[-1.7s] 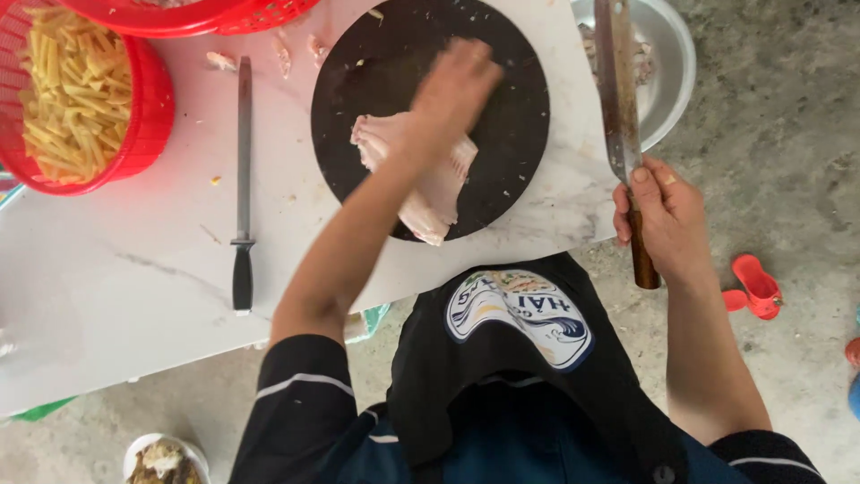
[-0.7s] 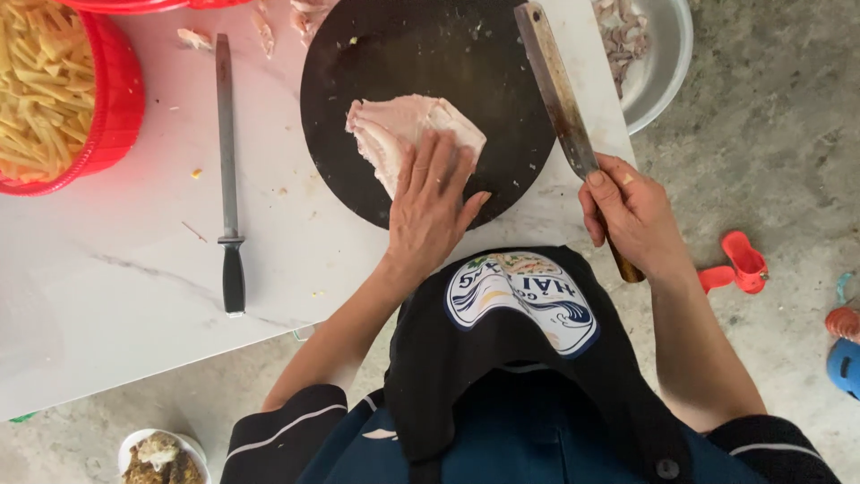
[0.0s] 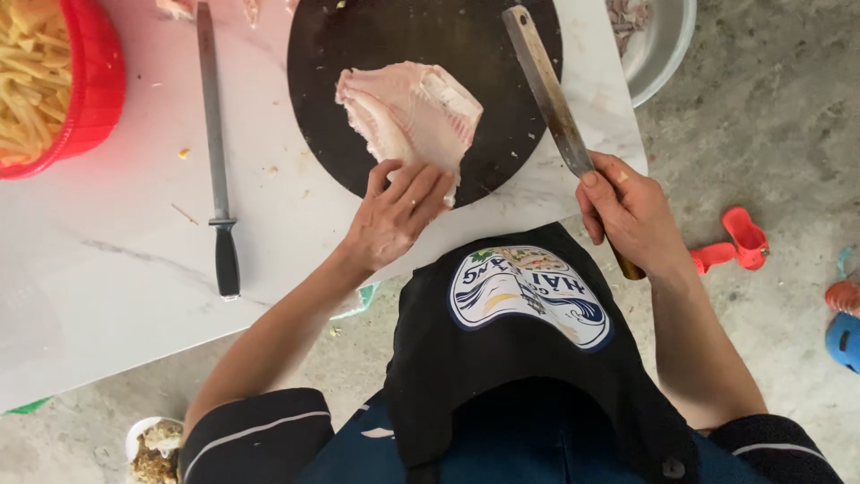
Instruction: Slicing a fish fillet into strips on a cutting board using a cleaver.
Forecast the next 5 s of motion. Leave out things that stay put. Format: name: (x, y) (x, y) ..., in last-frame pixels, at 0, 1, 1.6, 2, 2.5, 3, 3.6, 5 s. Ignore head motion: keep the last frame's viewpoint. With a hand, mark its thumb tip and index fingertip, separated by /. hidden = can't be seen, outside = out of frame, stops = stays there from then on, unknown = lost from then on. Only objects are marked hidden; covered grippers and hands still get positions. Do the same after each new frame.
cleaver with wooden handle: (567, 137) (571, 137) (544, 137) (599, 117) (583, 121) (599, 127) (629, 139) (563, 101)
pale fish fillet: (410, 124) (401, 122) (412, 128) (449, 107) (439, 176) (444, 194) (474, 248) (447, 102)
left hand: (444, 207)/(448, 175) (417, 172)/(413, 152) (392, 197)/(421, 144) (436, 150)/(441, 98) (439, 166)/(419, 135) (427, 182)/(423, 172) (417, 282)/(459, 256) (423, 114)/(397, 72)
right hand: (587, 177)/(571, 165) (588, 177)/(574, 168) (562, 180)/(568, 194) (602, 159)/(602, 162) (593, 167)/(593, 174) (605, 170)/(610, 184) (629, 180)/(635, 194) (589, 154)/(597, 139)

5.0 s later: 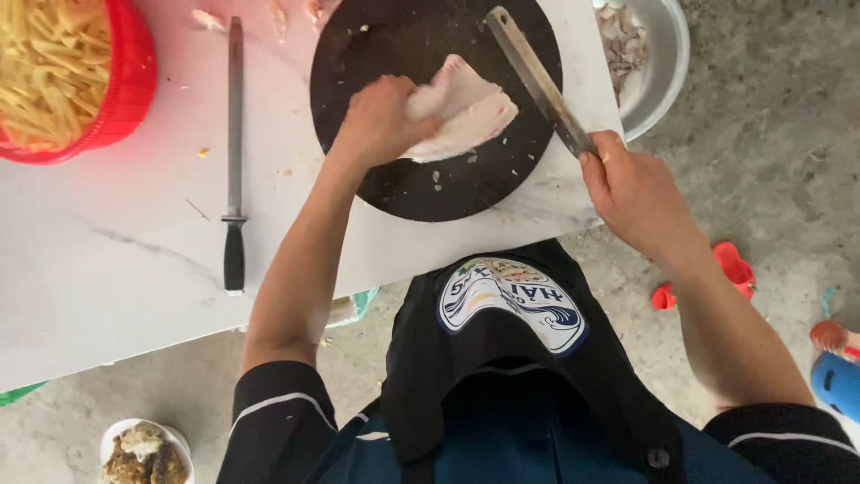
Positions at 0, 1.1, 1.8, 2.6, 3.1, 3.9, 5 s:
cleaver with wooden handle: (559, 113) (510, 137) (542, 156) (534, 136) (532, 135) (523, 142) (508, 152)
pale fish fillet: (450, 114) (429, 103) (433, 100) (446, 117) (448, 121) (436, 127) (438, 123)
left hand: (428, 122)/(406, 82) (464, 144)/(464, 116) (469, 139)/(461, 114) (476, 163)/(473, 138) (471, 168)/(470, 143) (471, 162)/(466, 143) (470, 167)/(462, 140)
right hand: (582, 162)/(590, 149) (555, 168)/(561, 161) (570, 188)/(581, 185) (555, 162)/(571, 156) (561, 161)/(579, 158) (552, 178)/(571, 174) (534, 187)/(529, 161)

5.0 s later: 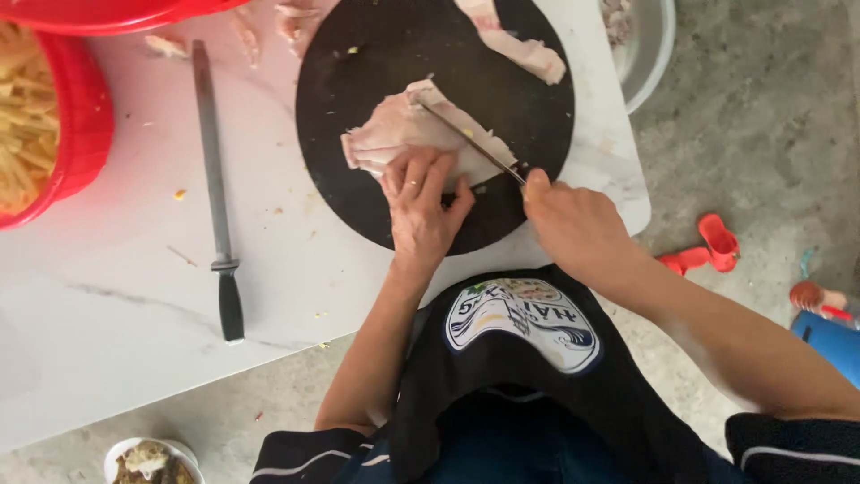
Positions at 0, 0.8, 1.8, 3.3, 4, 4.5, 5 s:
cleaver with wooden handle: (497, 163) (465, 116) (493, 186) (478, 108) (476, 189) (449, 159) (480, 172)
pale fish fillet: (423, 138) (416, 146) (415, 149) (413, 155) stops
fish strip: hidden (456, 88) (480, 99) (496, 103) (512, 113) stops
fish strip: hidden hidden hidden (459, 104) (471, 132) stops
left hand: (460, 181)/(450, 155) (458, 185)/(443, 159) (446, 184)/(440, 162) (449, 190)/(437, 166) (441, 187)/(429, 159) (445, 189)/(427, 162) (443, 186)/(427, 166)
right hand: (527, 198)/(520, 171) (506, 144)/(516, 137) (529, 220)/(547, 218) (505, 147)/(519, 144) (507, 217)/(514, 214) (488, 198)/(493, 188) (514, 207)/(526, 203)

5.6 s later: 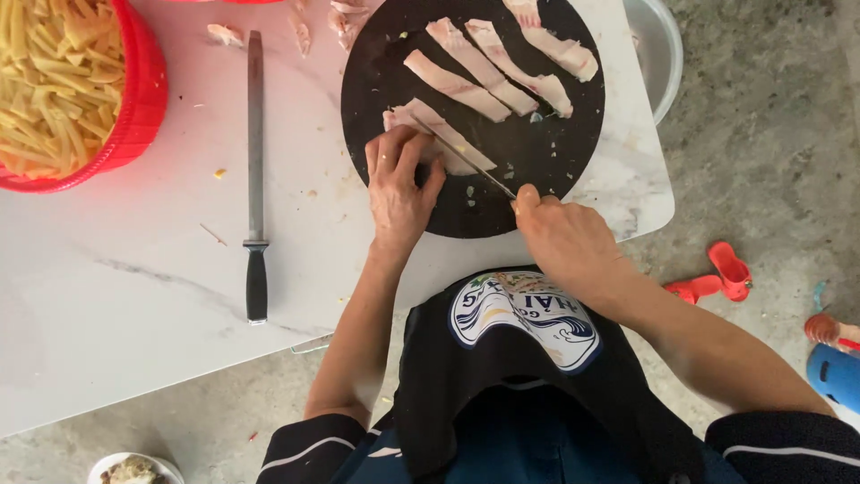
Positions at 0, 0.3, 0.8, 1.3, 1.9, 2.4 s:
cleaver with wooden handle: (489, 177) (435, 141) (415, 122) (503, 147) (474, 184) (477, 188)
pale fish fillet: (433, 137) (421, 133) (416, 120) (430, 138) stops
left hand: (436, 162)/(430, 139) (434, 164)/(431, 140) (432, 158)/(418, 139) (420, 154)/(414, 142) (420, 161)/(414, 144) (421, 167)/(417, 150)
right hand: (517, 212)/(538, 211) (476, 172)/(482, 162) (463, 168)/(465, 157) (542, 199)/(554, 194) (507, 216)/(520, 212) (503, 221)/(507, 213)

